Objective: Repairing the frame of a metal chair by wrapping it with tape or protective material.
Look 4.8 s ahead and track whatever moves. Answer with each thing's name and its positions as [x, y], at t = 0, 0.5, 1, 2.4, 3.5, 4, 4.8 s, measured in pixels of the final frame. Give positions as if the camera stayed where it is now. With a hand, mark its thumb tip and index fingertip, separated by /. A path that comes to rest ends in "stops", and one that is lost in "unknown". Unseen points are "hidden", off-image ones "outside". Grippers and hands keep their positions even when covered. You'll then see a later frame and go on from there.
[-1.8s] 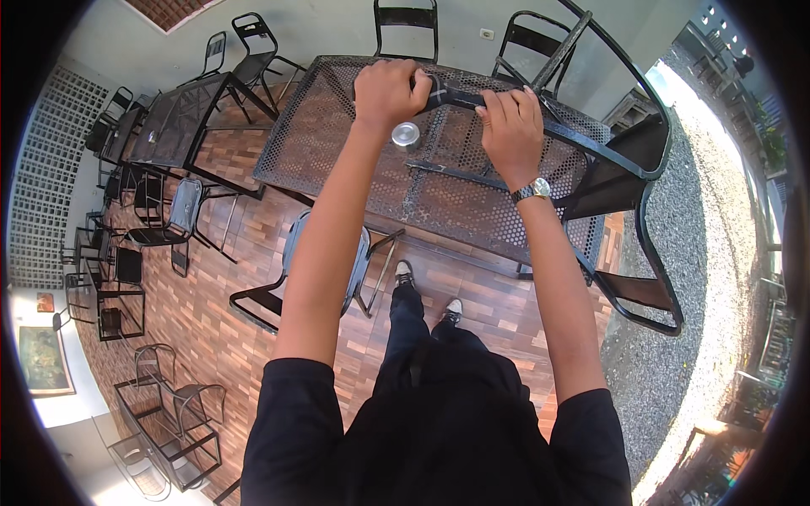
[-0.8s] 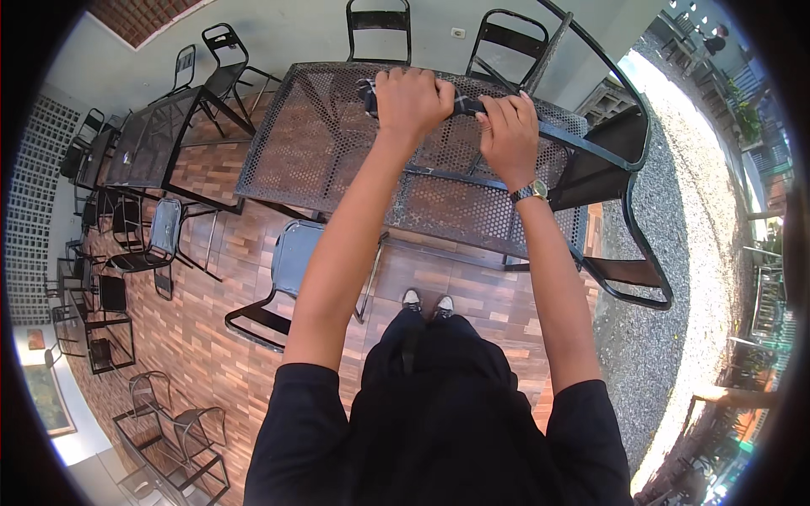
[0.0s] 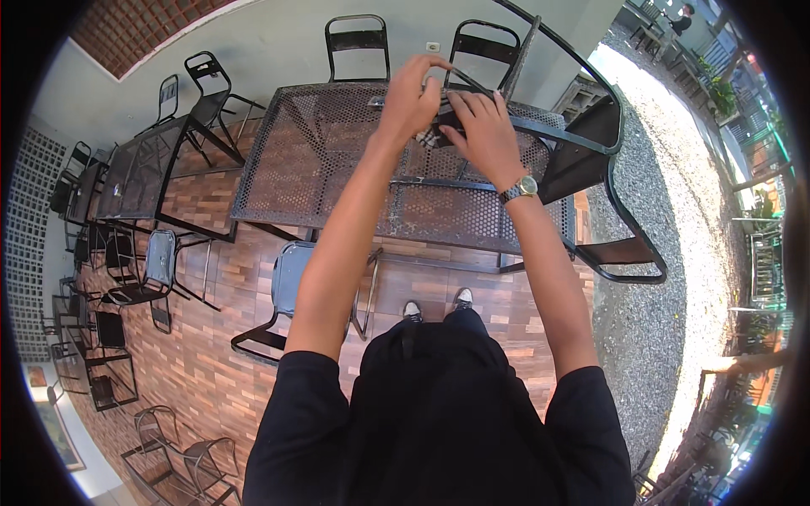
dark checkered cloth: [437, 124] [438, 118] [506, 120] [492, 126] [488, 123] stops
worn black metal chair: [557, 143] [555, 145] [573, 152] stops
left hand: [431, 78]/[445, 66] [423, 97]/[422, 87] [485, 101]/[484, 81] [478, 120]/[482, 94] [479, 141]/[476, 95] stops
right hand: [447, 126]/[453, 96] [454, 121]/[453, 99] [518, 128]/[522, 108] [497, 135]/[492, 112] stops

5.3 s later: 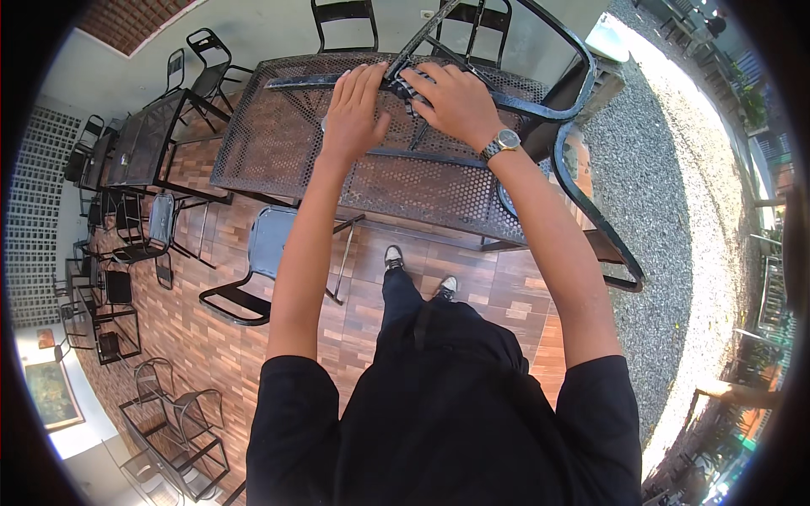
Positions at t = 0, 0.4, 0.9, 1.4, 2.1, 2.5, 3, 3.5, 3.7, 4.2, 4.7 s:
dark checkered cloth: [402, 86] [405, 85] [414, 84] [410, 84] [428, 85] [413, 84] stops
left hand: [383, 108]/[380, 63] [374, 93]/[379, 68] [383, 91]/[382, 69] [380, 90]/[379, 70] [380, 89]/[380, 70] [385, 92]/[382, 71] [381, 85]/[378, 70] stops
right hand: [415, 101]/[406, 74] [403, 92]/[405, 75] [414, 103]/[405, 84] [407, 99]/[402, 80] [427, 107]/[418, 86] [414, 102]/[403, 82] stops

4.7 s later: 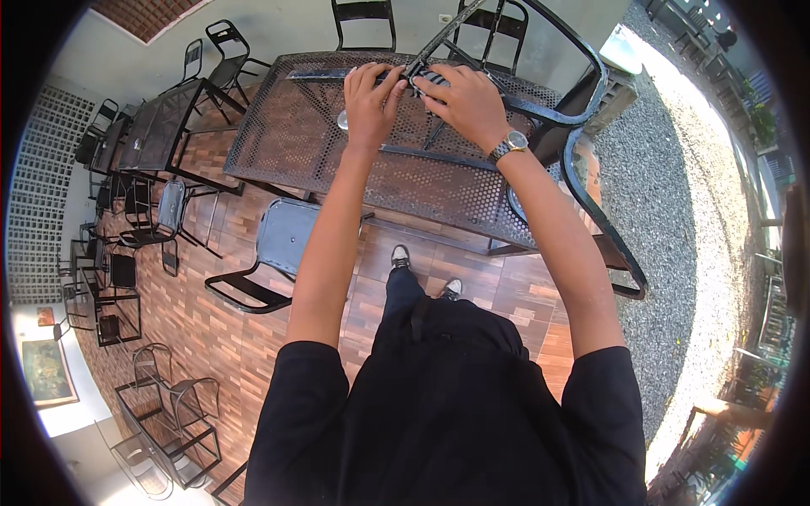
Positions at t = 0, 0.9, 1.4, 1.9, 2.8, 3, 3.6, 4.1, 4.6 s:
dark checkered cloth: [428, 81] [447, 87] [436, 83] [442, 94] [431, 89] [424, 87] [483, 97] [467, 93] [458, 96]
left hand: [404, 81]/[402, 67] [406, 83]/[403, 67] [408, 83]/[407, 67] [408, 82]/[407, 66] [404, 85]/[404, 68] [398, 83]/[401, 67] [475, 84]/[479, 72] [482, 84]/[465, 80] [463, 81]/[454, 77]
right hand: [425, 98]/[417, 82] [446, 102]/[434, 84] [433, 99]/[424, 82] [434, 87]/[446, 77] [418, 97]/[444, 76] [419, 91]/[428, 71] [505, 95]/[501, 85] [497, 100]/[508, 109] [487, 99]/[497, 106]

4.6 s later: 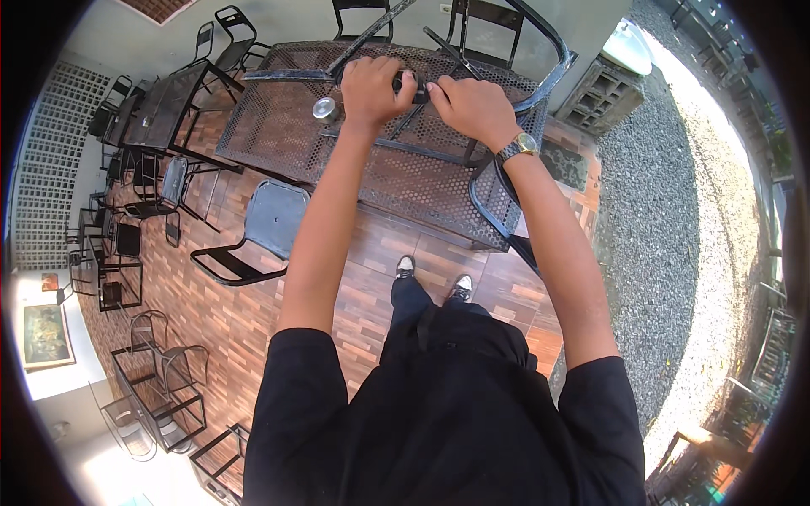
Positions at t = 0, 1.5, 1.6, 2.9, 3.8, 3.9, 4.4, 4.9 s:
dark checkered cloth: [402, 87] [394, 88] [396, 87] [397, 79] [421, 86] [413, 85] [404, 82] [414, 84]
left hand: [407, 72]/[400, 69] [393, 76]/[388, 74] [394, 75]/[388, 74] [411, 70]/[394, 64] [436, 94]/[422, 69] [425, 99]/[414, 66] [421, 99]/[410, 67] [429, 101]/[418, 66]
right hand: [431, 89]/[448, 96] [447, 101]/[464, 100] [446, 102]/[463, 98] [476, 106]/[477, 85] stops

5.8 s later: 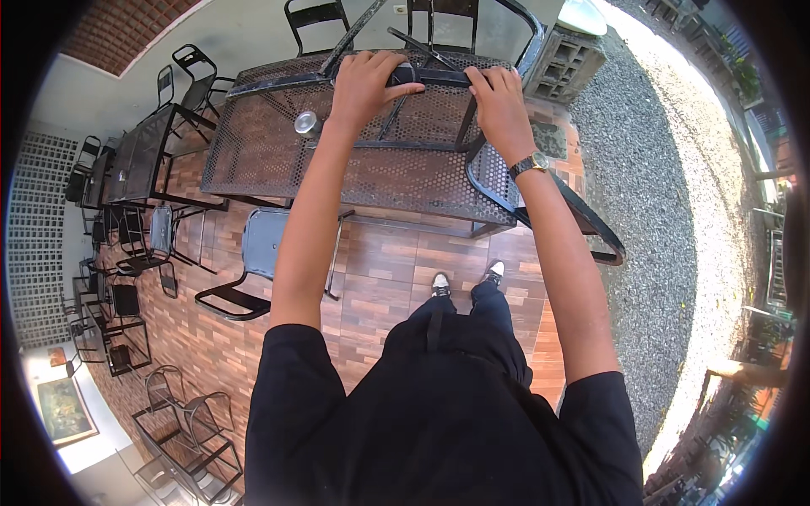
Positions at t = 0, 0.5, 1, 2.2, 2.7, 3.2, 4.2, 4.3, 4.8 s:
dark checkered cloth: [400, 75] [415, 77] [438, 78] [425, 78] [430, 79] [388, 76] [464, 82] stops
left hand: [420, 88]/[401, 59] [431, 93]/[416, 63] [454, 92]/[436, 63] [443, 91]/[428, 61] [450, 87]/[432, 60] [403, 87]/[391, 62] [481, 93]/[477, 67] [483, 91]/[478, 65] [498, 81]/[484, 62]
right hand: [473, 89]/[469, 69] [475, 90]/[471, 71] [470, 89]/[469, 70] [474, 85]/[481, 72] [473, 84]/[481, 72] [471, 84]/[477, 72] [503, 72]/[486, 65] [510, 70]/[490, 63] [532, 68]/[508, 60]

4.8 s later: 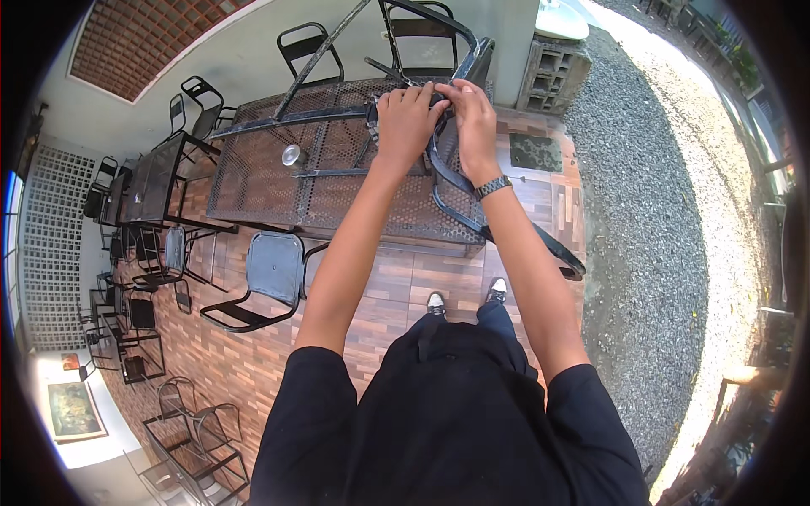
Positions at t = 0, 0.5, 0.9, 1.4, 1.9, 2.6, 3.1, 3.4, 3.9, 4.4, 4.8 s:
dark checkered cloth: [411, 109] [394, 120] [434, 68] [422, 109] [425, 100] [450, 82] [446, 86] [465, 60] [446, 89] [453, 79] [443, 80]
worn black metal chair: [437, 118] [429, 120] [418, 117] [418, 125] [414, 123] [426, 117] stops
left hand: [444, 103]/[430, 86] [358, 73]/[360, 62] [371, 88]/[374, 82] [389, 109]/[385, 99] [392, 110]/[388, 104] [401, 110]/[396, 102] stops
right hand: [471, 85]/[452, 80] [402, 130]/[397, 99] [451, 70]/[452, 53] [424, 115]/[420, 97] [408, 106]/[423, 91] [434, 90]/[438, 78] [430, 102]/[436, 85] [445, 73]/[449, 57] [425, 103]/[432, 85] [427, 93]/[436, 80] [422, 94]/[430, 81]

